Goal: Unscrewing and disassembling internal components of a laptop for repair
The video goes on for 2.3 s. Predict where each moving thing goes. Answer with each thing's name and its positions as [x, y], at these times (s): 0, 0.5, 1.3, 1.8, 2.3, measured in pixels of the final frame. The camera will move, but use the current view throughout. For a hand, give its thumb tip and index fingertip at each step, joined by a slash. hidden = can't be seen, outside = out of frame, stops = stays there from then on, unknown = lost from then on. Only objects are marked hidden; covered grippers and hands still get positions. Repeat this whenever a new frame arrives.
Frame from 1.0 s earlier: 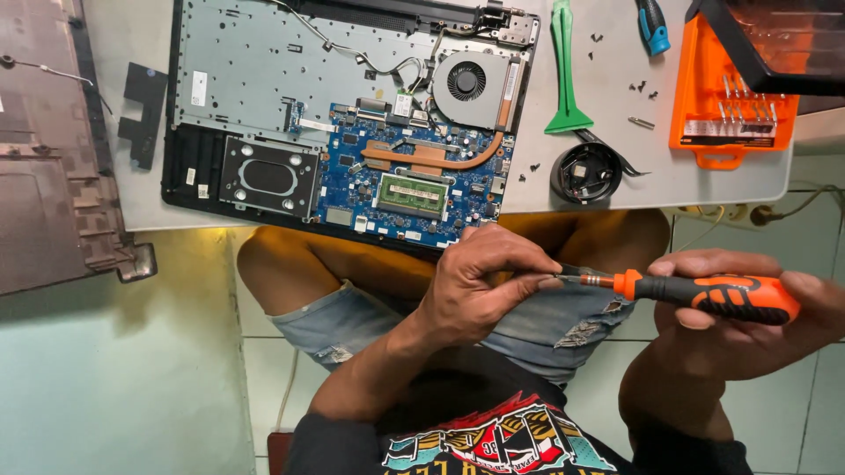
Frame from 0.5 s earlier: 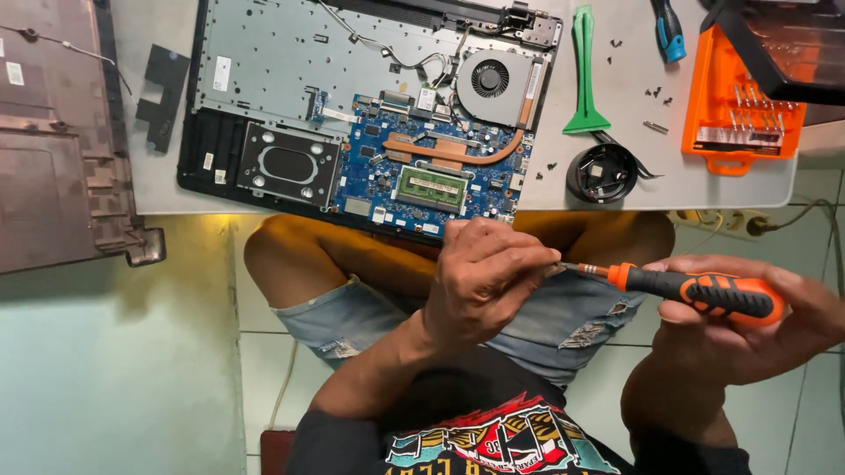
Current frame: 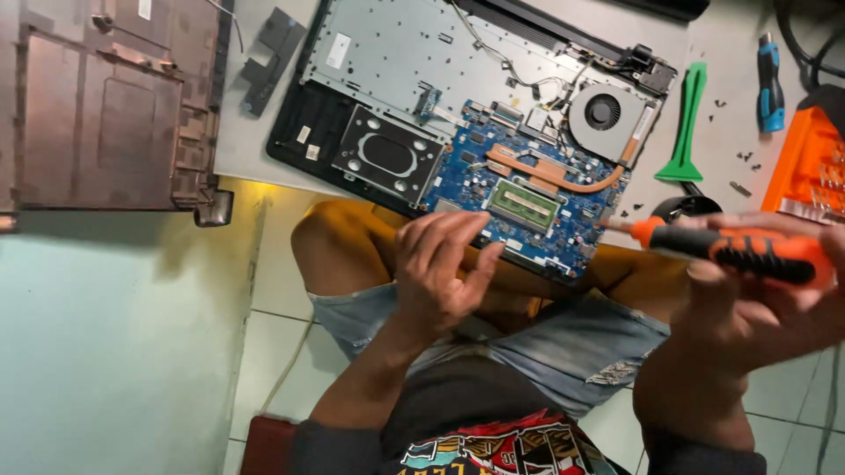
orange and black screwdriver: [706, 245] [508, 69] [478, 74] [480, 85] [471, 83]
left hand: [500, 244]/[485, 220] [437, 233]/[416, 199] [425, 227]/[412, 198] [423, 227]/[412, 198] [429, 232]/[416, 200]
right hand: [703, 262]/[828, 232] [512, 79]/[547, 30] [487, 90]/[516, 31] [489, 99]/[504, 44] [485, 100]/[477, 28]

